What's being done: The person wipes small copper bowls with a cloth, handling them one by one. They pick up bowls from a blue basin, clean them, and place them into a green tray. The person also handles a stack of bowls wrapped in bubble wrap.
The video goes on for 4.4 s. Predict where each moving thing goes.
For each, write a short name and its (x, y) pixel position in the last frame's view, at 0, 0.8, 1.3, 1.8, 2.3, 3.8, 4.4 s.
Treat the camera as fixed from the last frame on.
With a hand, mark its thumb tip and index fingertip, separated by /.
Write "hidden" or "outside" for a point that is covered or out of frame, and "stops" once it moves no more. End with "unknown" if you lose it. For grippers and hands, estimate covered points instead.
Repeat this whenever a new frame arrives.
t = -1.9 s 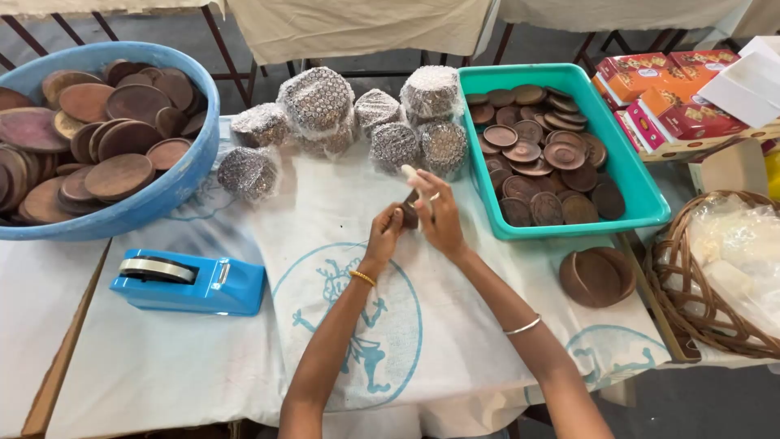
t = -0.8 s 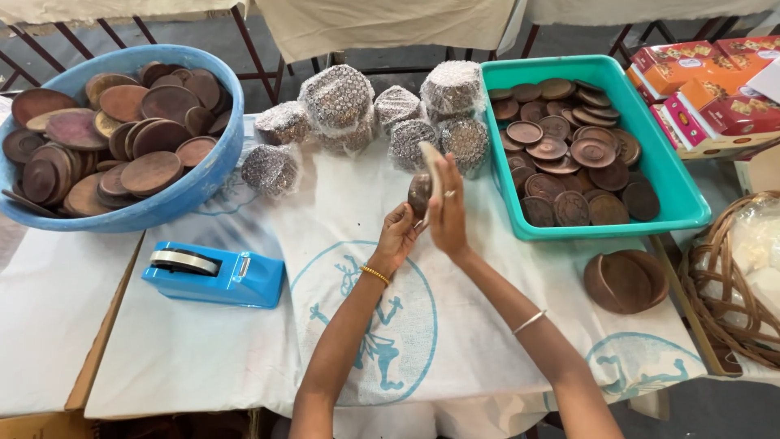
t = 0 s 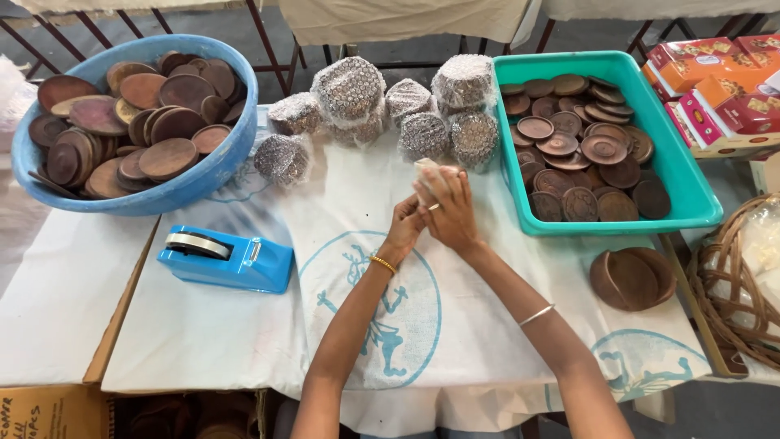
brown wooden bowl-shaped coaster holder: (425, 202) (441, 202) (437, 188) (437, 194) (437, 193) (426, 181) (447, 186)
beige wiping cloth: (429, 177) (436, 171) (441, 161) (431, 178) (432, 184) (434, 154) (454, 149)
left hand: (426, 204)/(432, 191) (428, 207)/(440, 202) (416, 201)/(426, 195) (425, 212)/(431, 198) (426, 206)/(434, 201) (413, 191)/(425, 189) (420, 194)/(435, 189)
right hand: (421, 204)/(416, 179) (455, 180)/(442, 173) (468, 188)/(450, 181) (419, 205)/(414, 180) (423, 209)/(416, 189) (444, 187)/(443, 154) (483, 163)/(456, 159)

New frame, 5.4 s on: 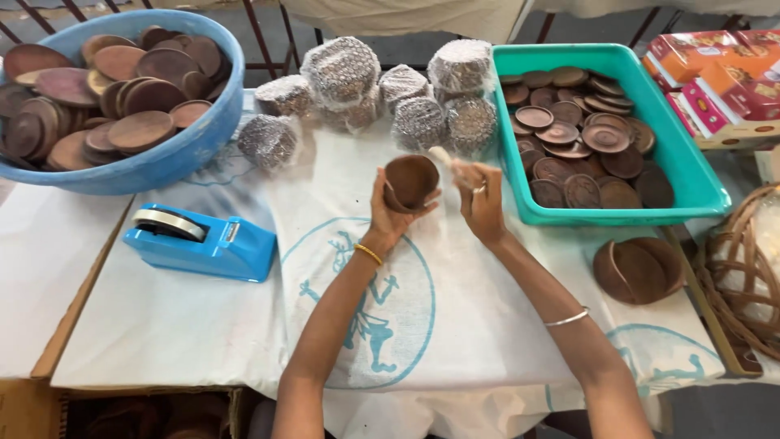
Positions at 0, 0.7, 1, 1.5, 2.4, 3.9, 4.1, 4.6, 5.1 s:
brown wooden bowl-shaped coaster holder: (411, 182) (418, 189) (414, 190) (415, 190) (411, 189) (417, 189) (419, 193) (410, 186) (430, 194)
beige wiping cloth: (452, 165) (417, 216) (413, 208) (417, 219) (410, 201) (411, 195) (419, 199) (438, 164) (435, 206)
left hand: (378, 168)/(418, 164) (400, 185)/(422, 160) (392, 179)/(415, 161) (394, 184)/(419, 163) (387, 178)/(415, 161) (398, 181)/(423, 168) (402, 179)/(422, 163) (371, 174)/(406, 156) (422, 184)/(431, 167)
right hand: (458, 179)/(458, 164) (414, 202)/(405, 189) (414, 216)/(407, 206) (410, 205)/(408, 203) (410, 211)/(408, 203) (420, 214)/(422, 218) (428, 199)/(428, 193) (448, 182)/(448, 170) (443, 203)/(443, 198)

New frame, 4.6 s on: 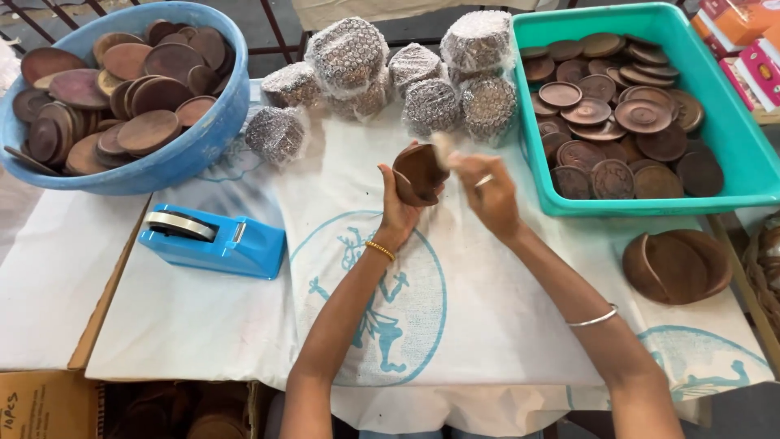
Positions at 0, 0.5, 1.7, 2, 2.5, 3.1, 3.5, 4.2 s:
brown wooden bowl-shaped coaster holder: (419, 174) (440, 183) (438, 194) (432, 185) (436, 195) (427, 190) (442, 186) (429, 191)
beige wiping cloth: (447, 151) (447, 194) (442, 193) (440, 191) (435, 197) (425, 198) (444, 189) (422, 194)
left hand: (377, 164)/(415, 142) (431, 173)/(441, 153) (410, 173)/(447, 166) (410, 176)/(436, 155) (406, 173)/(447, 166) (402, 175)/(435, 160) (436, 196)/(439, 167) (419, 197)/(428, 164)
right hand: (459, 171)/(458, 158) (455, 191)/(456, 185) (448, 195)/(447, 190) (446, 197)/(444, 189) (436, 205)/(431, 192) (432, 209)/(429, 199) (442, 196)/(443, 184) (432, 217)/(429, 207)

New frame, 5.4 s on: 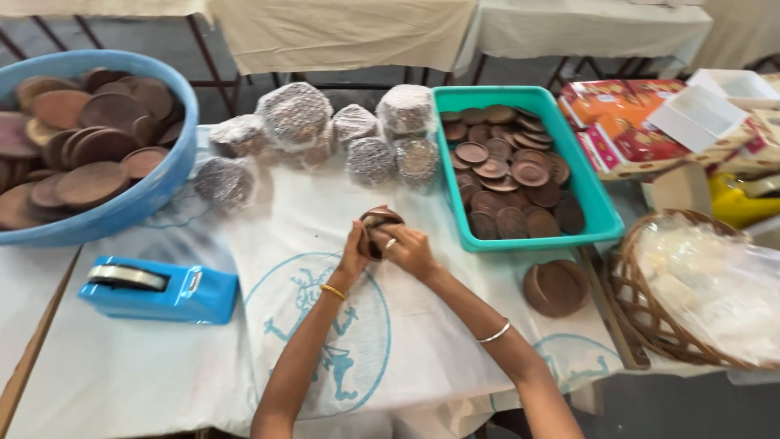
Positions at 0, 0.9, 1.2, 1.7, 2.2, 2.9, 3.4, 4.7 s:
brown wooden bowl-shaped coaster holder: (379, 230) (390, 233) (389, 232) (383, 233) (386, 233) (388, 234) (389, 231) (408, 226)
beige wiping cloth: (379, 233) (389, 247) (391, 253) (387, 245) (377, 232) (403, 234) (376, 232) (405, 199)
left hand: (352, 216)/(383, 208) (371, 228)/(384, 208) (368, 229)/(384, 210) (358, 223)/(380, 210) (354, 223)/(385, 213) (389, 244)/(374, 205) (358, 241)/(383, 215) (387, 236)/(397, 230)
right hand: (379, 238)/(374, 234) (388, 252)/(380, 241) (383, 244)/(374, 235) (390, 247)/(385, 244) (388, 252)/(383, 247) (400, 230)/(401, 225) (379, 254)/(391, 233) (426, 190)/(407, 196)

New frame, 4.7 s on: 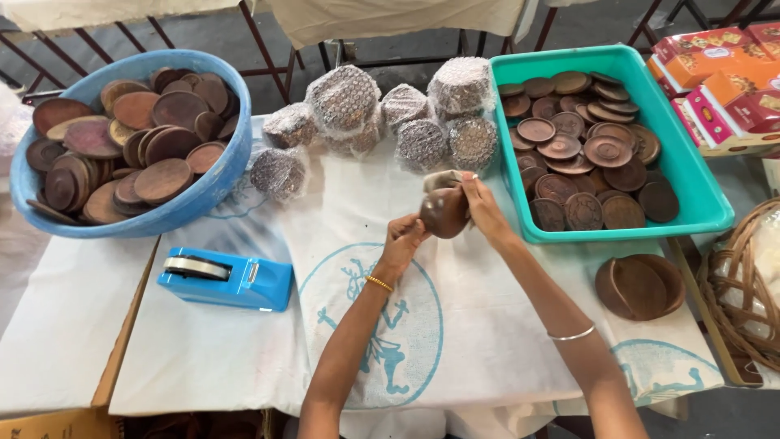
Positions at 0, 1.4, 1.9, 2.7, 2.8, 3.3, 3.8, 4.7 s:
brown wooden bowl-shaped coaster holder: (445, 211) (414, 196) (424, 197) stops
beige wiping cloth: (444, 180) (471, 183) (459, 188) (464, 197) (462, 196) (478, 174) (489, 173) (489, 173)
round brown wooden coaster: (536, 129) (536, 129) (536, 129) (536, 129) (536, 129) (536, 129) (536, 129) (545, 107)
left hand: (424, 220)/(435, 213) (416, 214)/(416, 207) (455, 219)/(459, 197) outside outside (561, 269)/(588, 259) (510, 228)/(508, 213) (507, 223)/(499, 225)
right hand: (465, 172)/(447, 177) (489, 173)/(481, 175) (459, 190)/(462, 189) (448, 198)/(455, 187) (446, 197)/(453, 187) (469, 189)/(470, 172) (594, 127)/(631, 90) (546, 107)/(565, 103)

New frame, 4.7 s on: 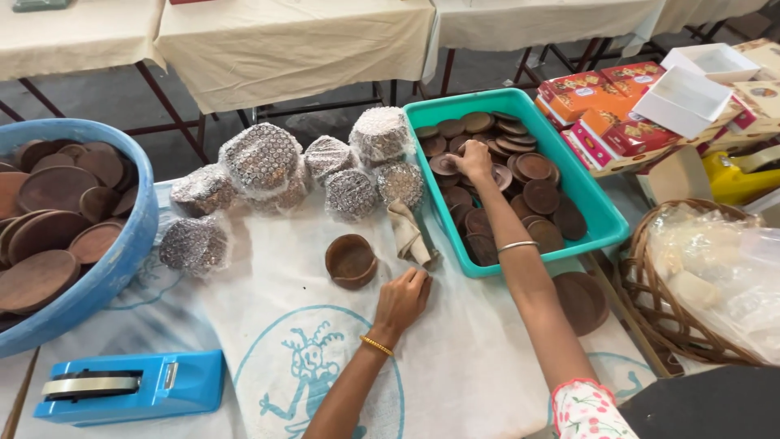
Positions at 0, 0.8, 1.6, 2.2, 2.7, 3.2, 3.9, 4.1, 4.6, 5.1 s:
round brown wooden coaster: (446, 163) (365, 224) (360, 266) (360, 266) (360, 266) (360, 266) hidden hidden hidden hidden
round brown wooden coaster: hidden hidden hidden hidden (535, 170) (402, 198) (355, 272) stops
round dark brown wooden coaster: (541, 196) (541, 196) (541, 196) (541, 196) (541, 196) (541, 196) (541, 196) (541, 196) (542, 208) (360, 262)
left hand: (430, 279)/(423, 281) (436, 285)/(430, 285) (437, 287)/(435, 276) (433, 287)/(434, 280) (436, 286)/(431, 284) (441, 287)/(436, 283) (442, 289)/(440, 279) (438, 290)/(437, 282) stops
right hand: (445, 158)/(460, 153) (365, 217)/(372, 201) (369, 248)/(386, 231) (474, 148)/(483, 144) (533, 173)/(554, 157) (422, 183)/(424, 174) (388, 245)/(396, 227) (467, 175)/(475, 170) (546, 198)/(562, 188) (386, 234)/(387, 225)

